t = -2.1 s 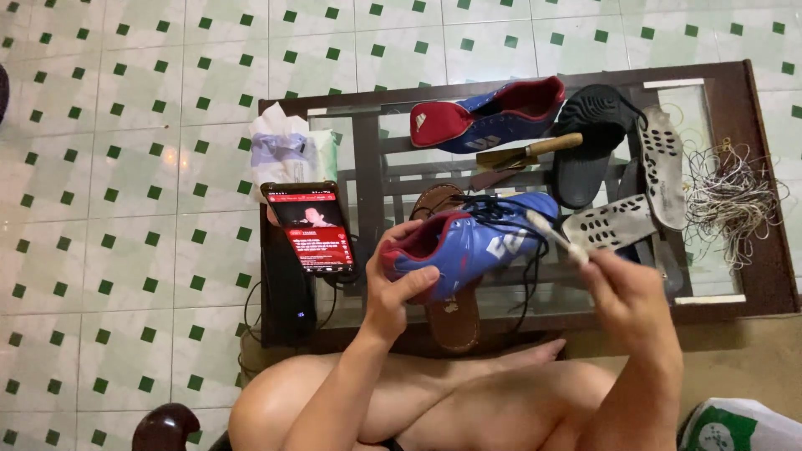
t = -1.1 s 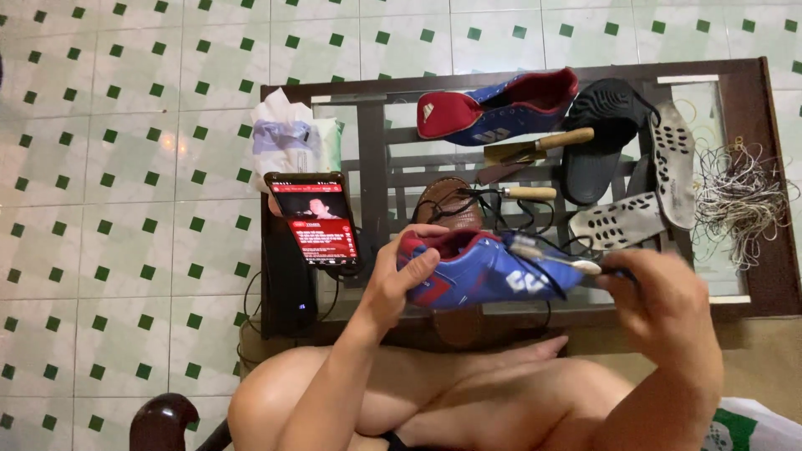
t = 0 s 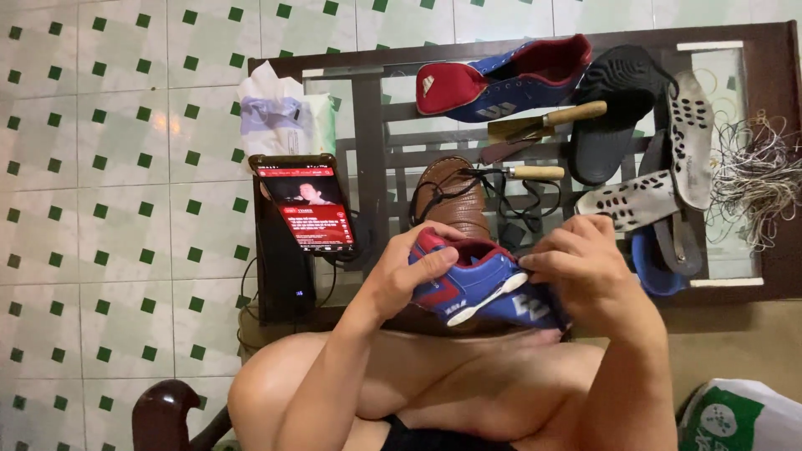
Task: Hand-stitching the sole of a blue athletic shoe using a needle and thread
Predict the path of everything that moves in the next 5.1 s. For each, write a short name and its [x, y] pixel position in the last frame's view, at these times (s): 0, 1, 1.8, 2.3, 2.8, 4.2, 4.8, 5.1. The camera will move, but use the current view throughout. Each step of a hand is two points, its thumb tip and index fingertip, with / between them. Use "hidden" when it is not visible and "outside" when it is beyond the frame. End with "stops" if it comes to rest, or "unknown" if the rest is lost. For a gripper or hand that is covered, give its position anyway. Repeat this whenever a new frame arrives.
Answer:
blue athletic shoe with red trim: [476, 288] [480, 271] [481, 288] [463, 247] [454, 258] [429, 248] [454, 258] [462, 259]
blue and white toothbrush: [504, 288] [528, 255] [572, 217] [540, 214] [535, 243] [635, 213] [552, 232] [569, 243]
left hand: [449, 258]/[461, 245] [449, 259]/[457, 226] [451, 270]/[459, 245] [488, 292]/[462, 211] [468, 289]/[459, 219] [448, 281]/[434, 219] [470, 297]/[455, 220] [469, 305]/[462, 216]
right hand: [534, 278]/[521, 265] [566, 259]/[547, 239] [580, 238]/[574, 225] [495, 258]/[497, 251] [548, 243]/[543, 236] [605, 249]/[602, 242] [574, 239]/[557, 239] [590, 249]/[579, 258]

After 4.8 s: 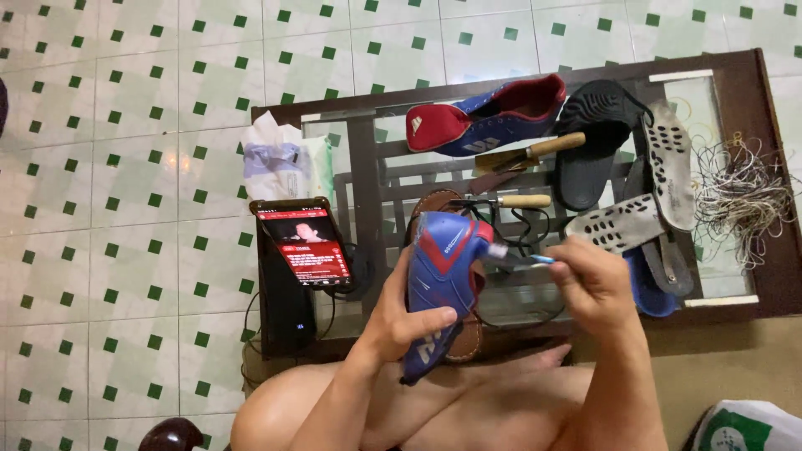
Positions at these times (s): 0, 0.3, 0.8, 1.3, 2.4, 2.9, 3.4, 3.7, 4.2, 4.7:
blue athletic shoe with red trim: [440, 286] [447, 287] [467, 293] [472, 306] [459, 318] [450, 326] [455, 349] [430, 379] [523, 362] [512, 302]
blue and white toothbrush: [533, 257] [548, 268] [531, 311] [570, 265] [540, 289] [513, 281] [507, 303] [443, 265] [519, 220] [494, 231]
left hand: [455, 323]/[439, 250] [454, 331]/[445, 246] [464, 342]/[455, 256] [466, 348]/[465, 270] [461, 331]/[466, 292] [453, 324]/[458, 290] [440, 309]/[455, 295] [429, 285]/[418, 273] [436, 244]/[437, 242] [440, 213]/[454, 212]
right hand: [552, 264]/[538, 264] [567, 272]/[558, 281] [557, 305]/[552, 307] [592, 264]/[585, 288] [558, 283]/[554, 295] [532, 274]/[527, 281] [525, 295]/[513, 300] [463, 269]/[441, 284] [521, 236]/[496, 246] [498, 236]/[482, 242]

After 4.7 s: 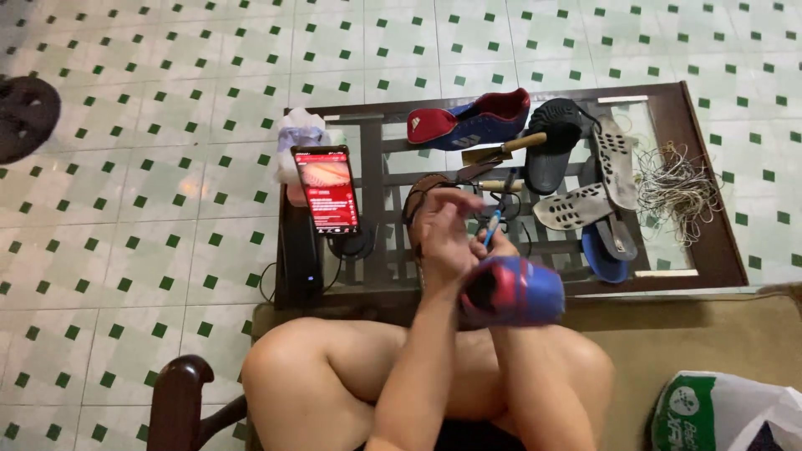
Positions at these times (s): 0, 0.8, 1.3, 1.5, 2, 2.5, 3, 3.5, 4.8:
blue athletic shoe with red trim: [511, 292] [473, 260] [477, 293] [476, 292] [438, 277] [413, 289] [417, 289] [429, 286] [461, 306]
blue and white toothbrush: [495, 222] [552, 181] [564, 257] [539, 303] [637, 186] [561, 235] [536, 232] hidden [552, 234]
stitching awl with pale wooden handle: [496, 185] [496, 185] [496, 185] [496, 185] [496, 185] [496, 185] [496, 185] [530, 190] [528, 209]
left hand: [445, 198]/[459, 198] [515, 308]/[480, 224] [491, 342]/[489, 249] [491, 341]/[488, 247] [464, 343]/[456, 246] [410, 326]/[412, 239] [425, 320]/[417, 248] [455, 310]/[440, 248] [456, 286]/[466, 265]
right hand: [499, 227]/[483, 233] [558, 187]/[533, 197] [588, 257]/[579, 242] [558, 291]/[549, 283] [654, 202]/[636, 214] [594, 261]/[592, 249] [559, 244]/[560, 240] [531, 204]/[532, 191] [510, 271]/[499, 250]

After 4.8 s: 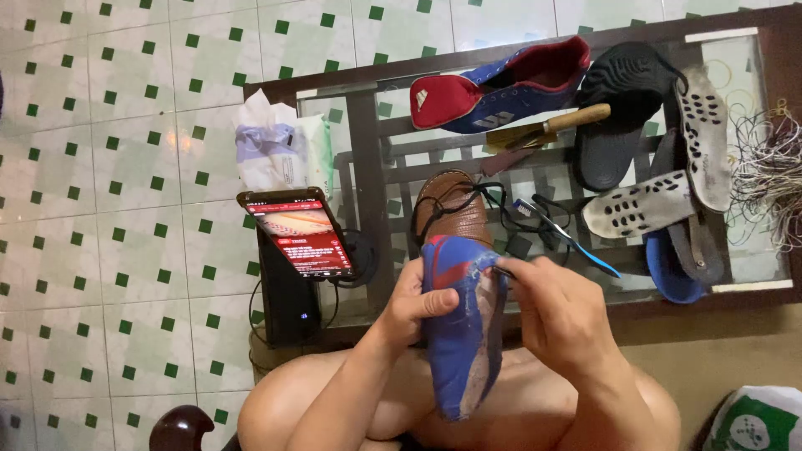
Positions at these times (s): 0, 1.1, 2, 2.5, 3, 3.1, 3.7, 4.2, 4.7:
right hand: [515, 282]/[501, 261] [501, 288]/[487, 275] [507, 280]/[483, 286] [511, 280]/[488, 288] [519, 278]/[487, 288] [521, 279]/[491, 292] [521, 273]/[493, 287] [527, 273]/[492, 289] [525, 268]/[494, 287]

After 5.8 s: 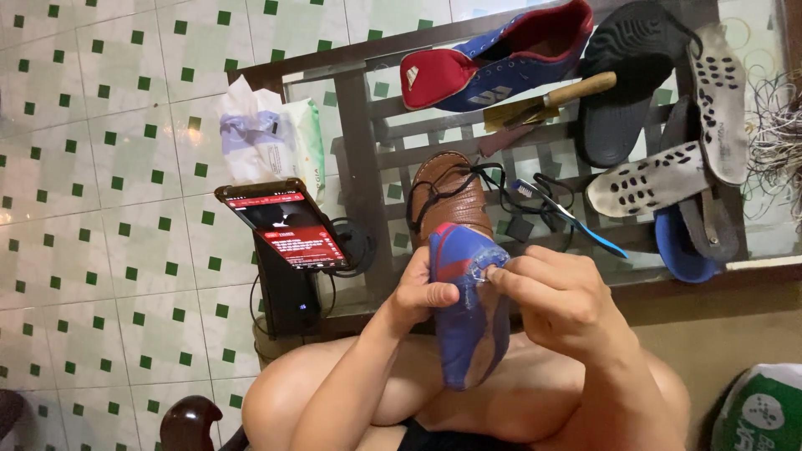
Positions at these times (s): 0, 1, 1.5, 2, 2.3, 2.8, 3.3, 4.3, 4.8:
left hand: [464, 289]/[467, 257] [468, 290]/[477, 264] [470, 289]/[472, 257] [470, 291]/[474, 260] [467, 298]/[479, 255] [475, 299]/[477, 257] [466, 290]/[475, 247] [460, 281]/[475, 242] [456, 286]/[468, 265]

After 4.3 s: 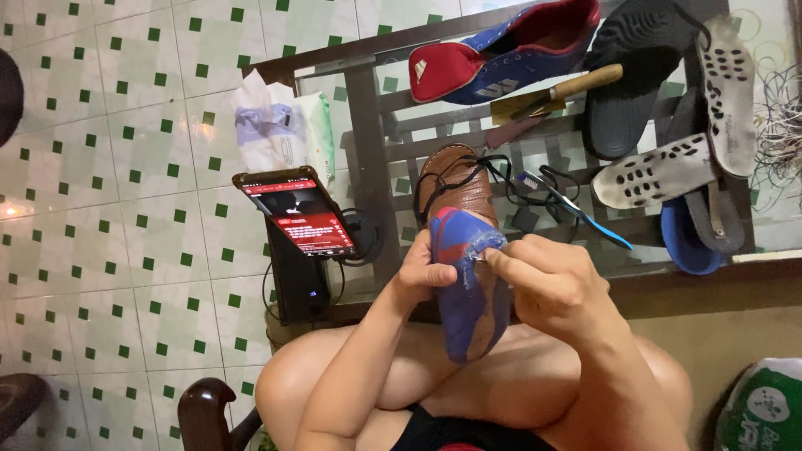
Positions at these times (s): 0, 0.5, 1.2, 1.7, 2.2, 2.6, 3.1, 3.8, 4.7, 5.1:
blue athletic shoe with red trim: [470, 283] [466, 284] [466, 285] [468, 284] [457, 271] [458, 270] [467, 296] [463, 307] [459, 316] [453, 316]
left hand: [463, 272]/[478, 234] [460, 278]/[471, 257] [468, 280]/[474, 263] [469, 280]/[479, 255] [476, 274]/[473, 231] [474, 278]/[473, 239] [453, 256]/[465, 238] [448, 237]/[462, 238] [457, 237]/[464, 247] [459, 239]/[463, 250]
right hand: [521, 250]/[484, 263] [516, 250]/[482, 266] [513, 249]/[487, 267] [517, 245]/[490, 263] [494, 270]/[494, 266] [494, 257]/[490, 252] [511, 253]/[507, 249] [495, 260]/[474, 275] [501, 256]/[480, 275] [494, 254]/[476, 275]

